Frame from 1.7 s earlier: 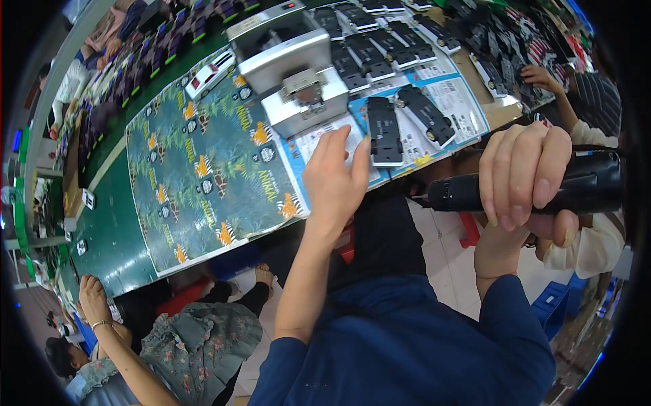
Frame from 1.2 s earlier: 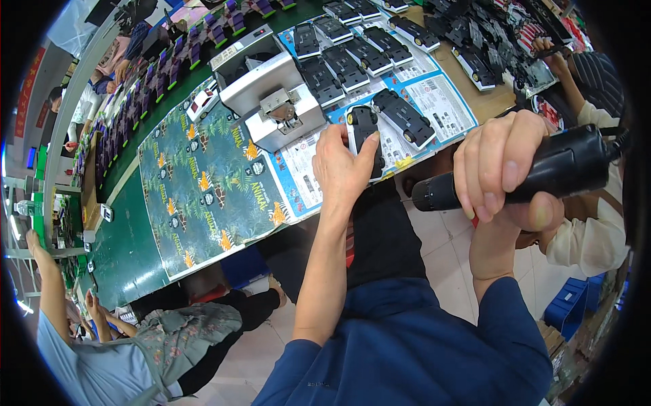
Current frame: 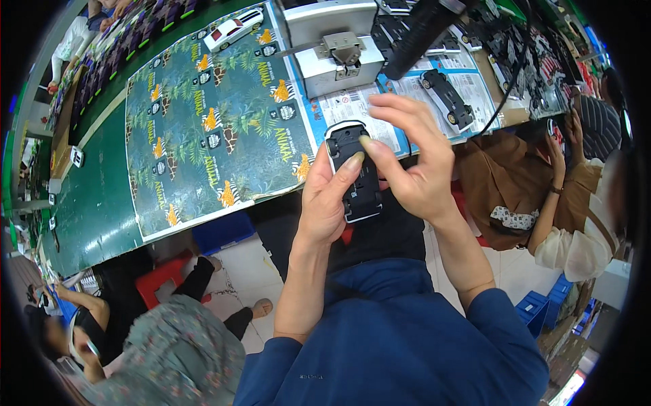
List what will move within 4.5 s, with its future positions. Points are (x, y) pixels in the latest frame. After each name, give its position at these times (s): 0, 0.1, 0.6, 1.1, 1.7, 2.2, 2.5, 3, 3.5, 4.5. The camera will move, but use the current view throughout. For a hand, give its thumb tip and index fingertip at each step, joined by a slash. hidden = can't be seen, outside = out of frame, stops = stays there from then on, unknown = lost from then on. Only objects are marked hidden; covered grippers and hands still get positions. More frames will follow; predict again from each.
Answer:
black electric screwdriver: (425, 30) (425, 30) (425, 30) (425, 30) (418, 8) outside outside (445, 21) (413, 33) (427, 1)
white toy car with black underside: (354, 171) (356, 173) (342, 154) (348, 178) (336, 150) (337, 131) (342, 127) (341, 128) (340, 124) (327, 113)
left hand: (354, 156)/(356, 132) (357, 162)/(358, 136) (327, 140)/(327, 120) (361, 181)/(359, 157) (330, 137)/(329, 122) (343, 128)/(337, 110) (346, 127)/(339, 110) (349, 128)/(345, 111) (352, 134)/(348, 115) (317, 116)/(317, 105)
right hand: (374, 144)/(376, 115) (367, 145)/(365, 115) (348, 186)/(358, 145) (363, 216)/(369, 174) outside outside outside outside (356, 49)/(371, 45) outside

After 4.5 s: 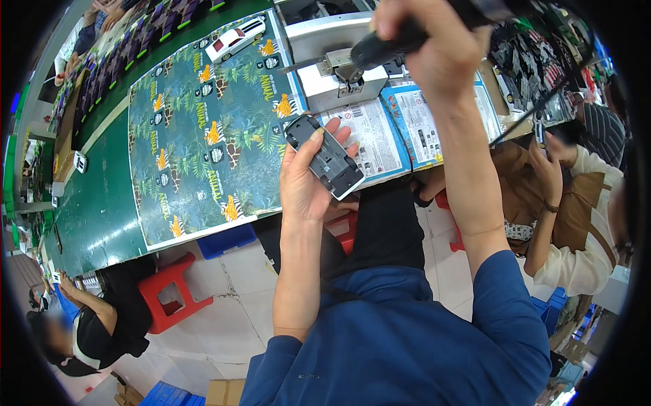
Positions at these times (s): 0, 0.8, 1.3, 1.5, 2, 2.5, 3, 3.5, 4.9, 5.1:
black electric screwdriver: (432, 25) (445, 132) (437, 122) (441, 134) (439, 172) (467, 157) (566, 218) (578, 201) (413, 22) (376, 10)
white toy car with black underside: (324, 156) (301, 176) (304, 190) (304, 188) (167, 226) (94, 226) (72, 246) stops
white toy car with black underside: (448, 119) (448, 119) (448, 119) (448, 119) (448, 119) (448, 119) (448, 119) (458, 125) (321, 168) (322, 166)
left hand: (318, 135)/(318, 123) (323, 158)/(285, 120) (326, 160)/(309, 122) (326, 160)/(312, 129) (273, 126)/(292, 123) (174, 201)/(144, 169) (431, 120)/(414, 99) (456, 126)/(431, 99) (324, 148)/(324, 135) (330, 153)/(323, 135)
right hand: outside (418, 138)/(403, 116) (390, 168)/(395, 138) (375, 178)/(386, 139) (471, 221)/(455, 165) (506, 172)/(495, 136) (573, 272)/(577, 217) (584, 245)/(583, 199) (362, 2)/outside outside/(334, 5)

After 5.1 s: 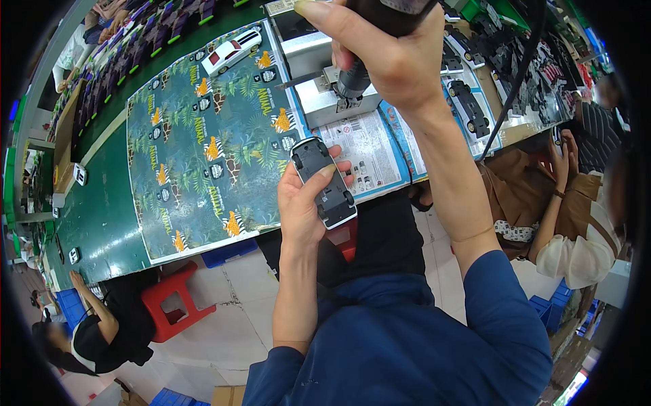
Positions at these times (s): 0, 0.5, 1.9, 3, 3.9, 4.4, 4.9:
black electric screwdriver: (376, 25) (437, 88) (413, 95) (417, 151) (404, 151) (474, 162) (480, 181)
white toy car with black underside: (323, 183) (325, 187) (316, 186) (298, 182) (294, 186) (170, 189) (79, 225)
left hand: (330, 167)/(323, 149) (338, 172)/(333, 151) (326, 166)/(323, 147) (314, 171)/(295, 137) (312, 172)/(304, 138) (235, 175)/(213, 139) (289, 190)/(275, 168)
right hand: (308, 3)/(335, 24) (409, 68)/(391, 59) (358, 96)/(357, 88) (362, 159)/(367, 142) (345, 186)/(359, 157) (512, 167)/(496, 138) (509, 200)/(494, 158)

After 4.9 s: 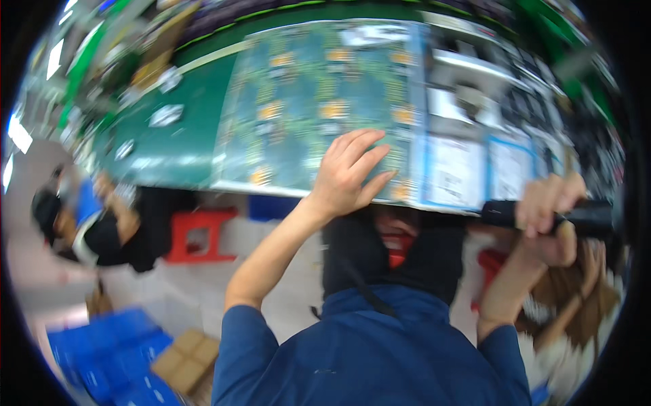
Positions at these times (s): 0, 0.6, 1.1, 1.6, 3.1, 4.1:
black electric screwdriver: (549, 216) (594, 300) (600, 234) (534, 80) (507, 138) (522, 79)
white toy car with black underside: hidden (559, 178) (530, 194) (462, 161) (440, 174) (465, 162)
left hand: (387, 175)/(387, 149) (545, 177)/(530, 150) (469, 174)/(465, 156) (418, 159)/(417, 152) (433, 173)/(431, 163) (406, 169)/(408, 141)
right hand: (566, 237)/(563, 204) (568, 347)/(591, 306) (611, 252)/(609, 218) (497, 59)/(503, 75) (438, 135)/(464, 130) (488, 38)/(497, 61)

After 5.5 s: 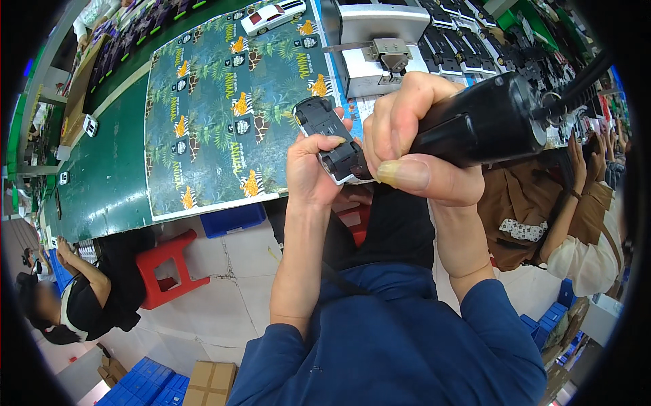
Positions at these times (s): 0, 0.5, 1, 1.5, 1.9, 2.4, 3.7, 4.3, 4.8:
black electric screwdriver: (458, 127) (529, 173) (518, 188) (581, 217) (588, 186) (482, 23) (463, 73) (441, 44) (446, 42)
white toy car with black underside: (329, 139) (156, 158) (63, 161) stops
white toy car with black underside: hidden (454, 120) (454, 120) (482, 107) (481, 113) (358, 123) (349, 135) (350, 134) (354, 133)
left hand: (333, 144)/(329, 113) (314, 143)/(291, 85) (290, 147)/(264, 113) (465, 120)/(430, 85) (434, 111)/(427, 98) (328, 111)/(350, 111) (357, 119)/(356, 110) (361, 126)/(359, 114) (360, 126)/(358, 116)
right hand: (385, 170)/(405, 135) (557, 207)/(555, 164) (541, 217)/(537, 169) (578, 272)/(585, 210) (603, 220)/(595, 178) (449, 16)/(459, 22) (434, 48)/(429, 40) outside outside

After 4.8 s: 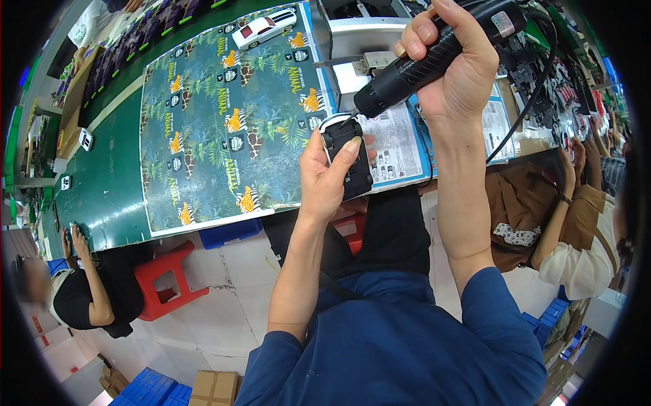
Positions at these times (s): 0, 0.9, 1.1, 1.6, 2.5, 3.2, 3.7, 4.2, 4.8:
black electric screwdriver: (439, 57) (502, 104) (495, 110) (477, 110) (475, 104) (491, 111) (474, 115) (472, 113) (471, 121)
white toy car with black underside: (347, 156) (370, 176) (370, 176) (361, 174) (359, 174) (358, 174) (357, 171) stops
left hand: (354, 142)/(352, 131) (357, 142)/(365, 139) (355, 140)/(363, 138) (358, 139)/(365, 137) (359, 140)/(365, 138) (358, 138)/(366, 136) (357, 138)/(365, 136) (355, 140)/(366, 134) (351, 140)/(364, 131)
right hand: outside/(428, 3) (502, 73)/(490, 67) (476, 87)/(469, 69) (447, 87)/(448, 74) (471, 71)/(468, 66) (508, 81)/(498, 82) (458, 91)/(461, 78) (460, 93)/(462, 84) (448, 100)/(458, 91)

